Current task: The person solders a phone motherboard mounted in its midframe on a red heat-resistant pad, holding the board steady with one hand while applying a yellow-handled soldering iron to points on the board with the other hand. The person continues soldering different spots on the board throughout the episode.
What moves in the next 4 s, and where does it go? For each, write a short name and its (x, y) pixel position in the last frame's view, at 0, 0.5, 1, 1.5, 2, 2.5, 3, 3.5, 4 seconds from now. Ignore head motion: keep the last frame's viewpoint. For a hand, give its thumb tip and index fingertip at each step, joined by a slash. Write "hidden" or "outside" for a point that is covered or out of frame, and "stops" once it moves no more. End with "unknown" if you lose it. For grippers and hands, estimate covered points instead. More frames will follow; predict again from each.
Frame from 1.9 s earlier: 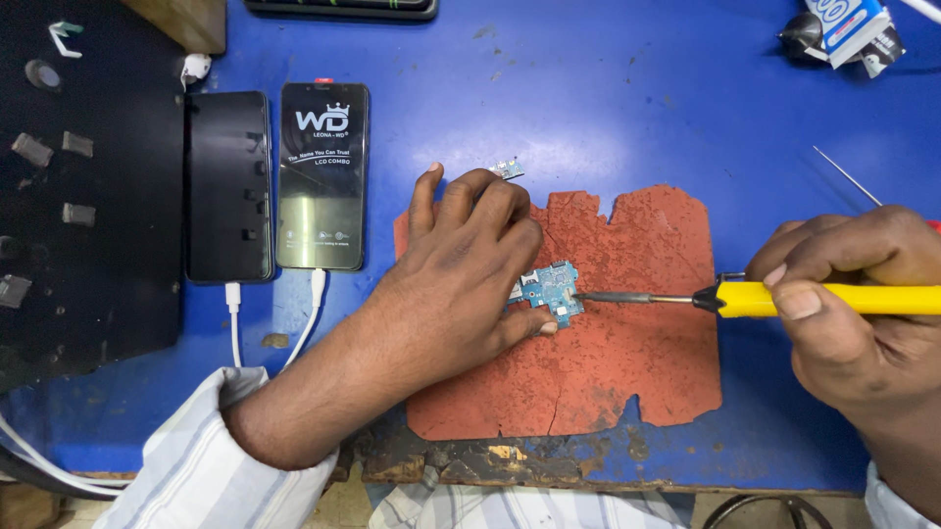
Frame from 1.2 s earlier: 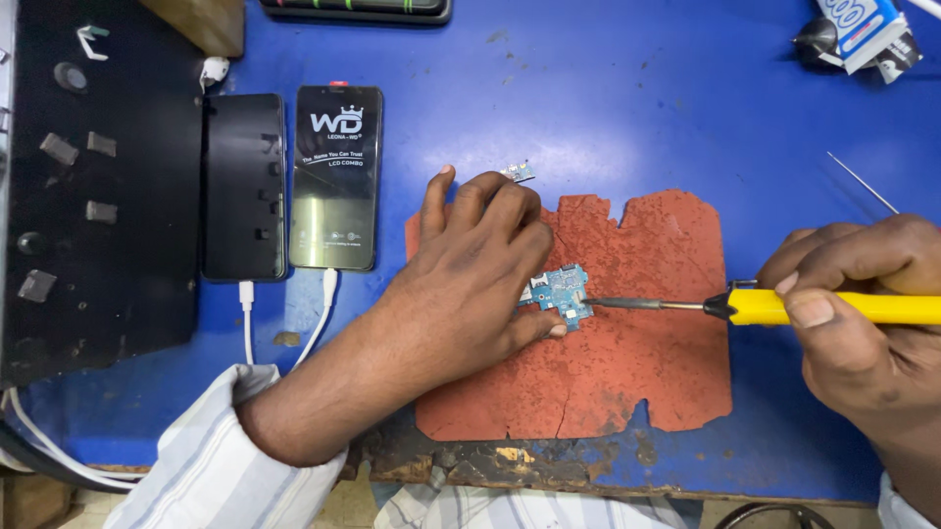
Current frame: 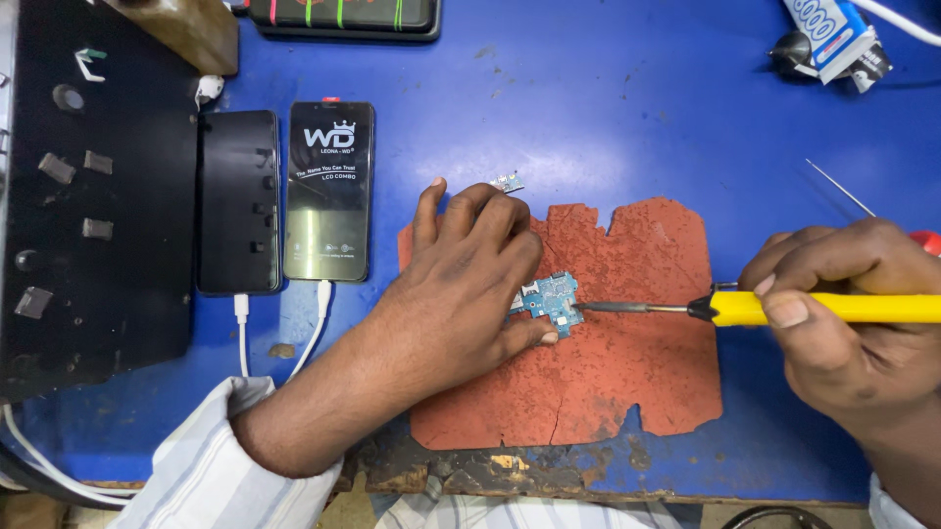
yellow-handled soldering iron: (820, 307) (816, 297) (803, 299) (799, 293) (794, 307) (800, 315) (803, 317) (805, 318) (795, 319)
right hand: (777, 289)/(793, 283) (773, 280)/(788, 280) (750, 283)/(765, 284) (743, 277)/(759, 282) (748, 279)/(764, 294) (760, 288)/(771, 305) stops

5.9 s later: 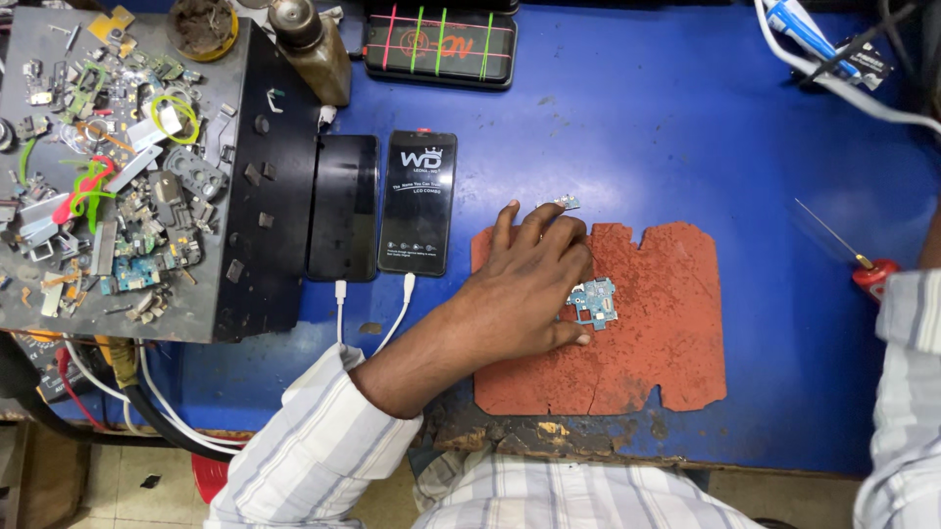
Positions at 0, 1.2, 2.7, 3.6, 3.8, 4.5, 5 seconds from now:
yellow-handled soldering iron: hidden (802, 317) (800, 284) (799, 283) stops
left hand: (583, 345)/(576, 265) (575, 347)/(571, 278) (552, 334)/(574, 279) (557, 323)/(573, 277) (556, 323)/(574, 276) (554, 327)/(577, 276) (545, 315)/(579, 284)

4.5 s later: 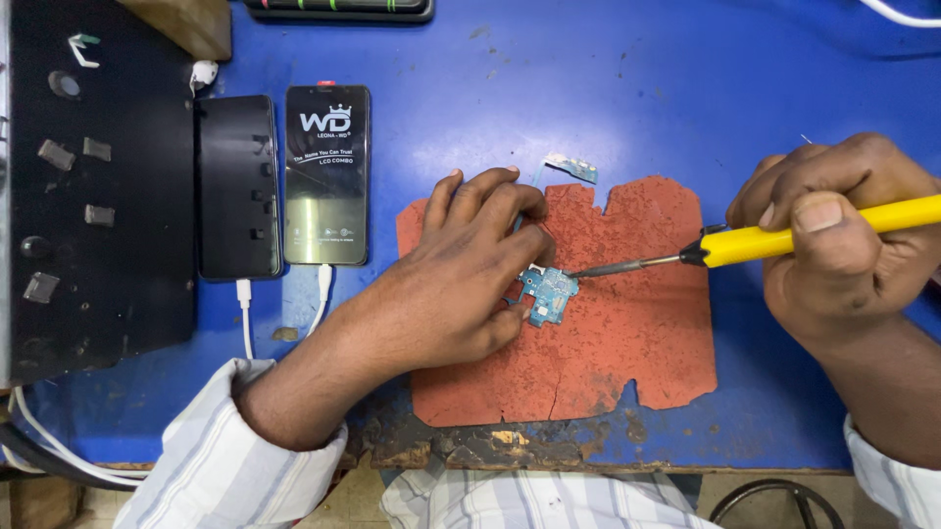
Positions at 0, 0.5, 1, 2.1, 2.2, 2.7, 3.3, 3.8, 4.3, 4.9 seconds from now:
yellow-handled soldering iron: (810, 234) (802, 235) (793, 235) (785, 245) (786, 241) (794, 245) (802, 246) (801, 237) stops
left hand: (516, 312)/(538, 251) (505, 299)/(540, 260) (505, 298)/(541, 262) (505, 296)/(548, 262) (504, 298)/(548, 262) (506, 300)/(540, 267) (511, 297)/(580, 223) (541, 327)/(556, 216) (535, 333)/(558, 215) (531, 324)/(555, 219)
right hand: (812, 197)/(793, 210) (808, 199)/(786, 219) (788, 203)/(777, 221) (778, 214)/(764, 228) (778, 211)/(764, 227) (791, 216)/(775, 226) (804, 213)/(783, 229) (796, 207)/(779, 221) (809, 205)/(789, 218) (803, 204)/(784, 220)

